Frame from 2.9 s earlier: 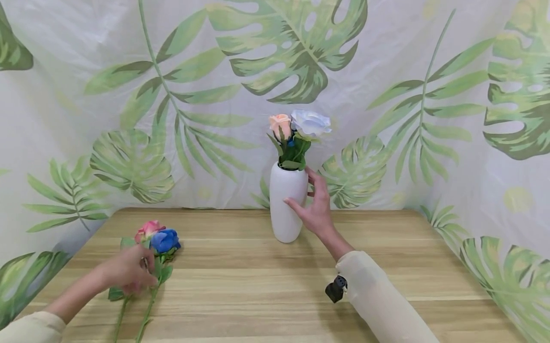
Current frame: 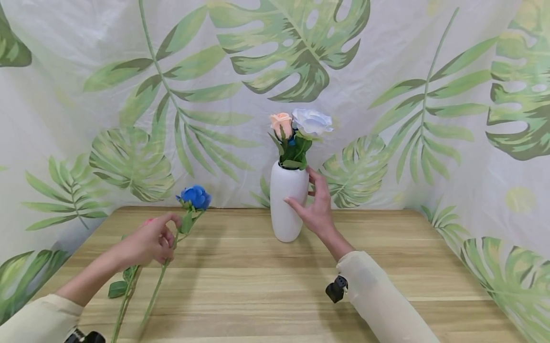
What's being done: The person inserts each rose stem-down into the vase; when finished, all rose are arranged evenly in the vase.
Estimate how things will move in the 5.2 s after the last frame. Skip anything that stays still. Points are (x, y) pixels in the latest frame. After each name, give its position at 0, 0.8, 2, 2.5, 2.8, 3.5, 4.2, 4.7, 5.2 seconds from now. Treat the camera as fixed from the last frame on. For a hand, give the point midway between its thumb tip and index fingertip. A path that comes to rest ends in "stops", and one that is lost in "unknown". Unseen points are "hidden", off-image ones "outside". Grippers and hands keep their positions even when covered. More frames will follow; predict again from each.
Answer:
blue rose: (187, 217) (198, 183) (206, 151) (209, 140) (209, 137) (225, 128) (230, 114) (227, 108) (224, 102)
left hand: (171, 241) (188, 217) (201, 193) (209, 177) (211, 169) (230, 168) (234, 157) (238, 147) (240, 139)

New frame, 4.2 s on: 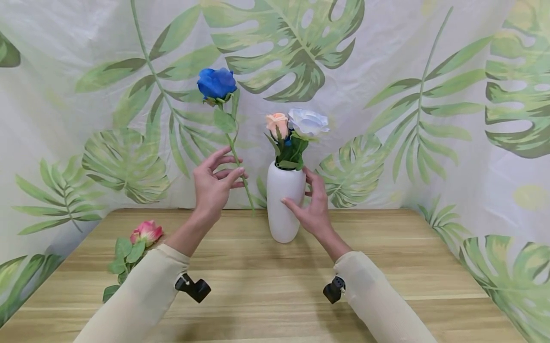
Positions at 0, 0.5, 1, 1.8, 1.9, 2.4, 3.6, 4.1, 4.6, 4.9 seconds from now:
blue rose: (225, 114) (222, 108) (219, 102) (208, 94) (205, 93) (217, 90) (243, 98) (235, 105) (257, 101) (264, 106)
left hand: (229, 157) (234, 148) (235, 140) (236, 130) (235, 129) (241, 129) (255, 139) (255, 137) (262, 142) (267, 148)

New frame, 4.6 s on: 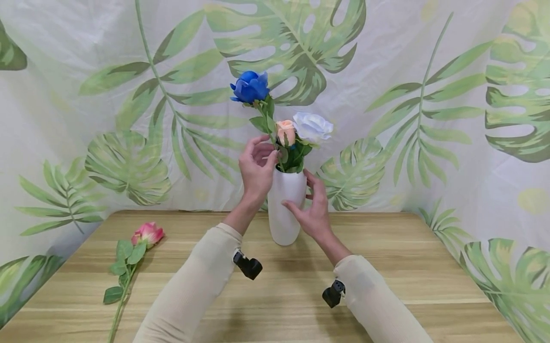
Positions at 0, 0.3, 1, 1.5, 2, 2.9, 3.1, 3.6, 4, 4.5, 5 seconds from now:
blue rose: (260, 104) (266, 109) (265, 111) (261, 121) (261, 115) (270, 124) (271, 124) (279, 123) (281, 125) (279, 134) (284, 139)
left hand: (264, 145) (268, 151) (270, 152) (269, 159) (267, 150) (266, 149) (264, 145) (272, 141) (274, 143) (271, 156) (270, 161)

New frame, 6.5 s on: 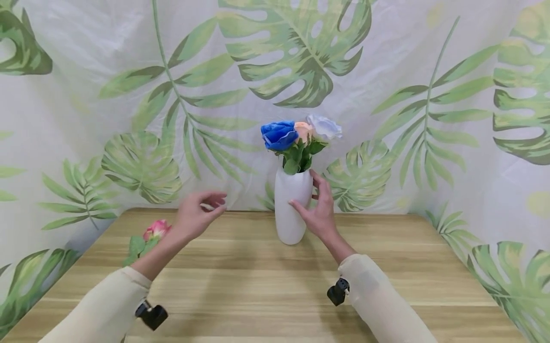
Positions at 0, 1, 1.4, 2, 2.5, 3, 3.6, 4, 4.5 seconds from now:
pink rose: (148, 240) (148, 250) (147, 250) (161, 236) (171, 227) (176, 179) (146, 152) (145, 143) (150, 145)
left hand: (217, 201) (135, 263) (132, 285) (141, 272) (147, 269) (181, 231) (201, 192) (213, 173) (221, 162)

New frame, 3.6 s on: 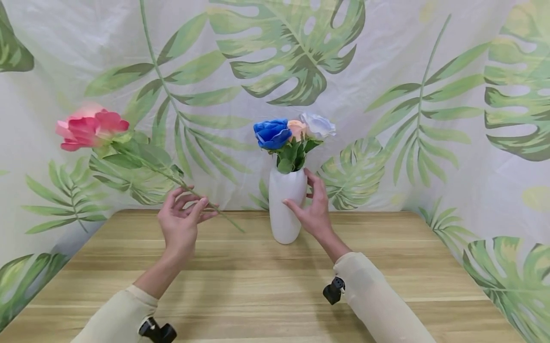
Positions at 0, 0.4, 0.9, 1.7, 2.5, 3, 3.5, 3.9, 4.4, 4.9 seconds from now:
pink rose: (133, 152) (131, 143) (135, 145) (143, 140) (159, 119) (168, 122) (194, 127) (192, 128) (192, 125) (215, 118)
left hand: (193, 193) (205, 173) (214, 162) (231, 150) (238, 145) (246, 146) (259, 157) (258, 154) (253, 152) (262, 157)

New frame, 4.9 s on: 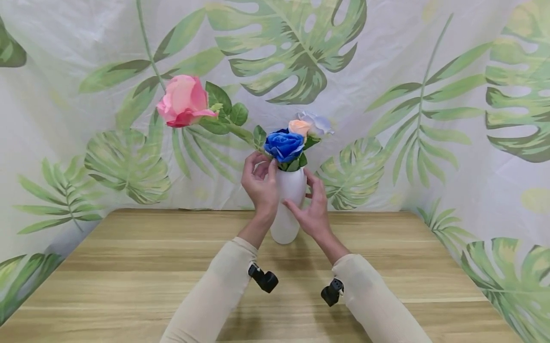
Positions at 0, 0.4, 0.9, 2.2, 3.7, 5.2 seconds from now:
pink rose: (213, 116) (208, 115) (212, 114) (248, 119) (250, 117) (264, 113)
left hand: (261, 157) (256, 153) (250, 150) (259, 154) (253, 141) (265, 138)

